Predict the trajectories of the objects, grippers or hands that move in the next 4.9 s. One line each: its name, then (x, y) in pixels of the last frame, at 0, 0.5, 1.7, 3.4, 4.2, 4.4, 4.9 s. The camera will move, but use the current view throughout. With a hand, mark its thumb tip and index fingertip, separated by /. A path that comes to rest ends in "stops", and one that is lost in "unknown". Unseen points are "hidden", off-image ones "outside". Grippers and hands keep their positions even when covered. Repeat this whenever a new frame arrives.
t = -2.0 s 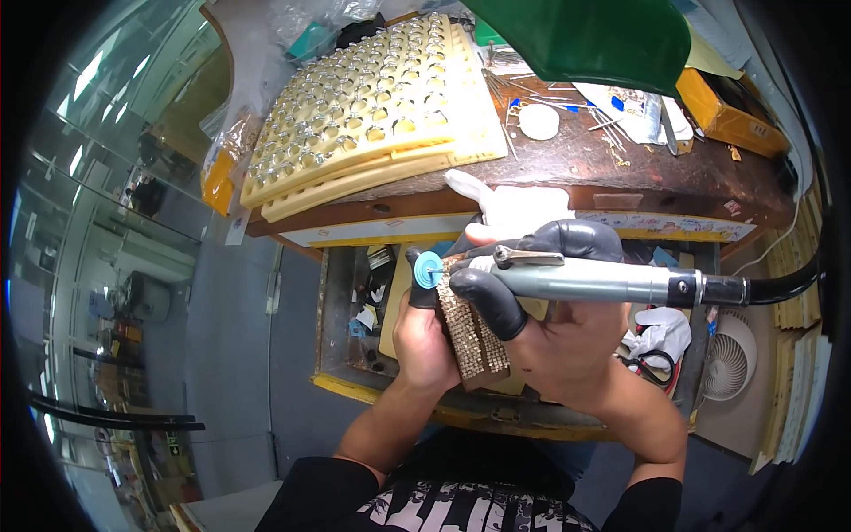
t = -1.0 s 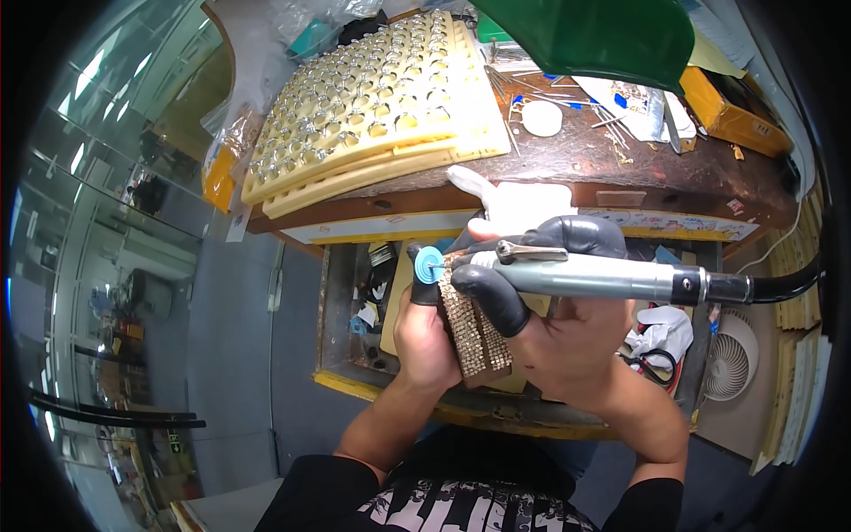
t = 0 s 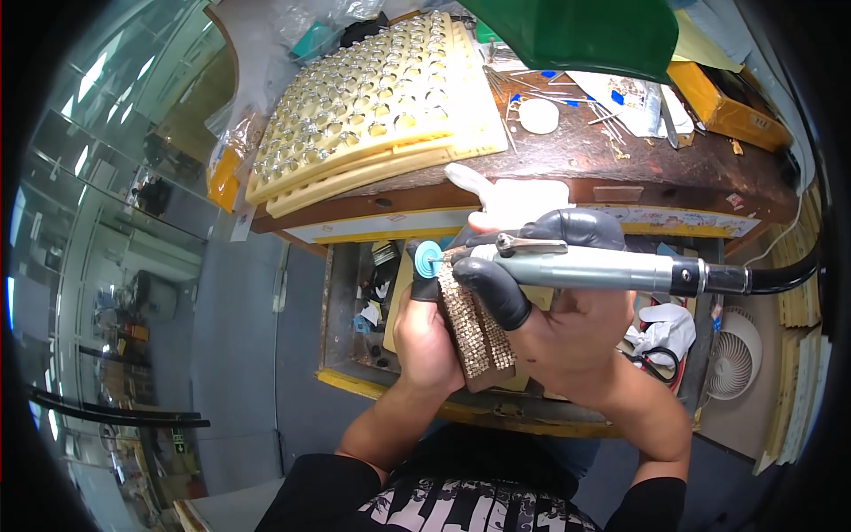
left hand: (433, 267)/(477, 246) (429, 270)/(474, 243) (435, 276)/(484, 252) (420, 264)/(472, 242) (422, 256)/(474, 239) (422, 259)/(471, 241) (415, 257)/(472, 239)

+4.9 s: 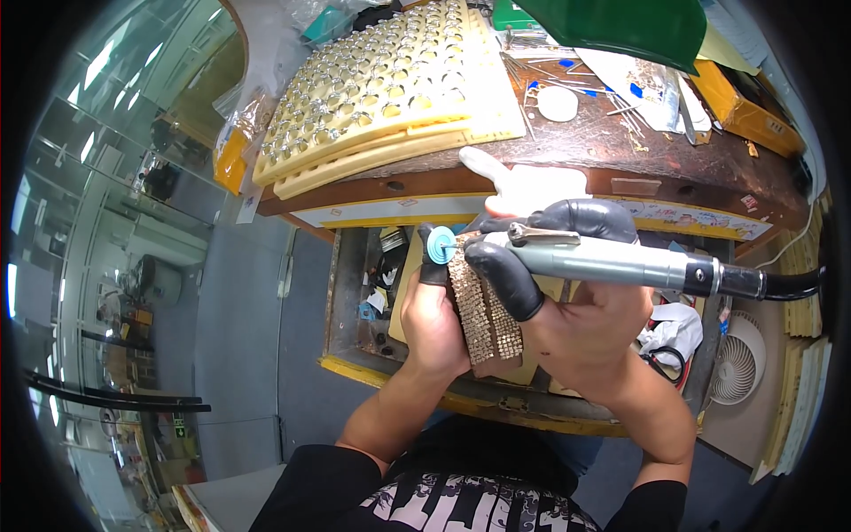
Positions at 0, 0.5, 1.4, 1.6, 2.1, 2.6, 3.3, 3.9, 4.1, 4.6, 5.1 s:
right hand: (486, 267)/(501, 236) (486, 267)/(499, 236) (497, 263)/(506, 236) (493, 262)/(503, 238) (492, 264)/(502, 239) (490, 259)/(502, 237) (490, 267)/(503, 243) (488, 260)/(500, 230) (497, 258)/(507, 229) (497, 257)/(505, 229) (504, 250)/(514, 226)

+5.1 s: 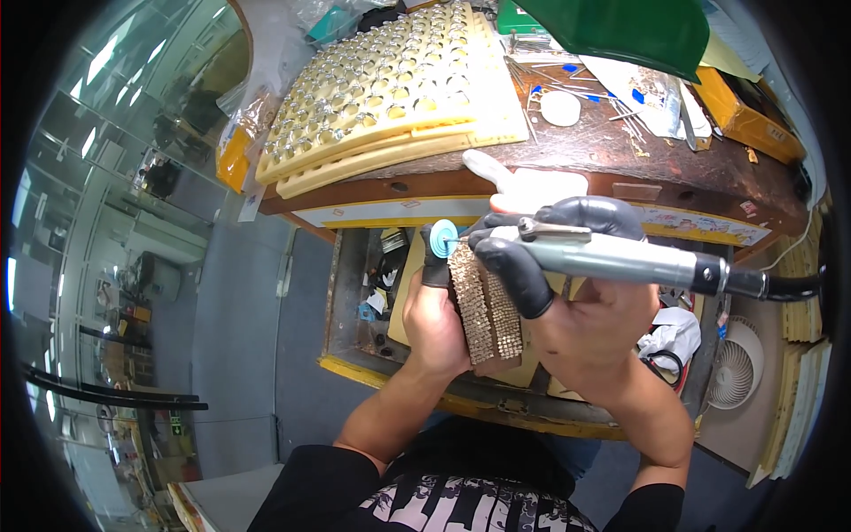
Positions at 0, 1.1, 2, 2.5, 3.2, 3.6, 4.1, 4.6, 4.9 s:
silver rotary handpiece with blue wheel: (609, 258) (663, 229) (676, 224) (670, 228) stops
brown block with gold link strips: (485, 310) (447, 295) (434, 278) (430, 275) stops
left hand: (421, 237)/(493, 231) (498, 210)/(512, 265) (487, 227)/(514, 222) (472, 226)/(486, 224) (465, 226)/(491, 229) (483, 226)/(497, 212) (489, 225)/(502, 208) (487, 224)/(504, 200) (487, 225)/(496, 203)
right hand: (507, 252)/(518, 228) (548, 258)/(560, 254) (558, 242)/(594, 193) (550, 244)/(586, 196) (543, 243)/(586, 199) (547, 242)/(588, 200) (551, 237)/(591, 201) (546, 241)/(571, 213) (548, 240)/(586, 202)

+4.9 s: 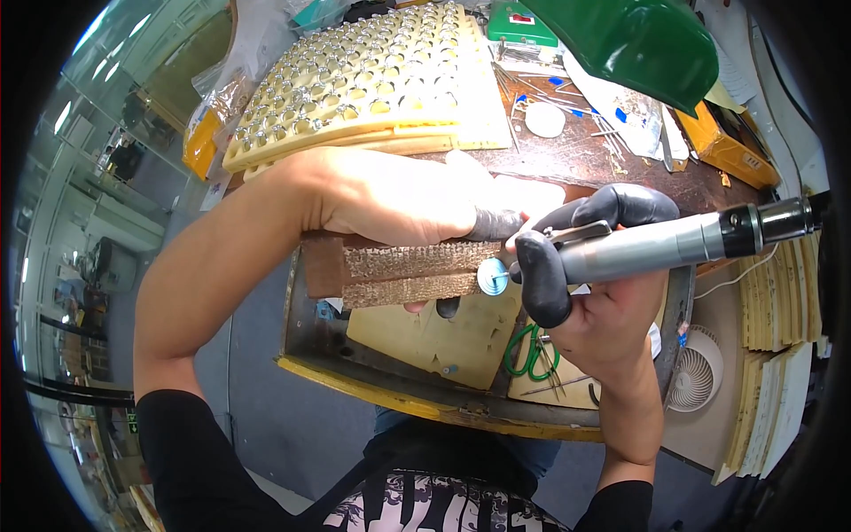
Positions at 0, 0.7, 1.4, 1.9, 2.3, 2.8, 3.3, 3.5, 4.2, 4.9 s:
left hand: (459, 229)/(467, 207) (425, 226)/(469, 221) (447, 244)/(469, 240) (460, 240)/(478, 243) (445, 244)/(469, 244) (458, 237)/(484, 234) (461, 225)/(466, 230) (477, 238)/(491, 233) (470, 275)/(498, 243) (475, 249)/(490, 242)
right hand: (524, 247)/(566, 214) (514, 253)/(549, 219) (536, 236)/(544, 232) (530, 241)/(533, 245) (520, 243)/(544, 246) (540, 236)/(534, 243) (524, 244)/(543, 244) (522, 250)/(538, 251) (538, 236)/(571, 219) (520, 245)/(536, 254)

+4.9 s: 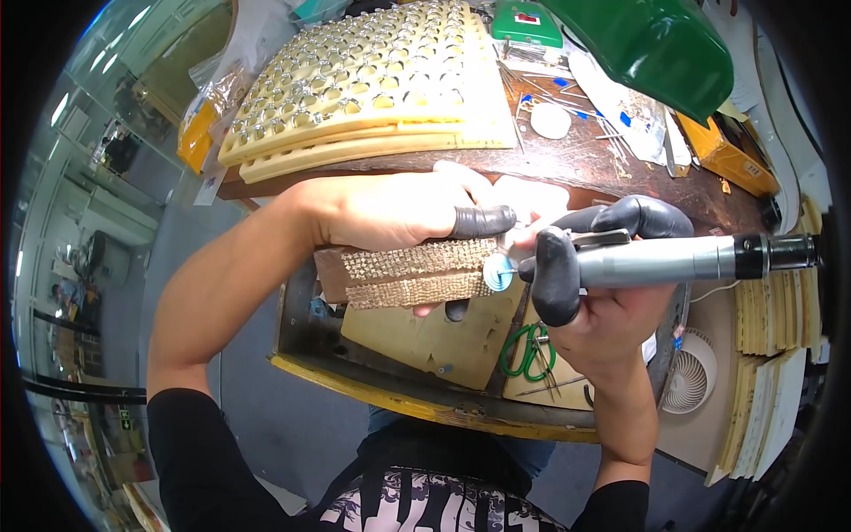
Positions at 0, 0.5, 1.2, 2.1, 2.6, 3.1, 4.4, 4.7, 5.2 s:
silver rotary handpiece with blue wheel: (656, 262) (655, 258) (664, 267) (604, 292) (605, 291) (605, 290) (595, 292) (596, 291) (604, 290)
brown block with gold link strips: (408, 273) (408, 271) (424, 297) (469, 339) stops
left hand: (477, 249)/(491, 242) (456, 263)/(495, 240) (456, 211)/(479, 276) (422, 267)/(476, 254) (418, 264)/(480, 264) (423, 265)/(479, 260) (422, 271)/(474, 261) stops
right hand: (524, 246)/(540, 256) (524, 248)/(539, 255) (559, 247)/(578, 243) (496, 269)/(495, 259) (495, 266)/(495, 254) (485, 271)/(491, 258) stops

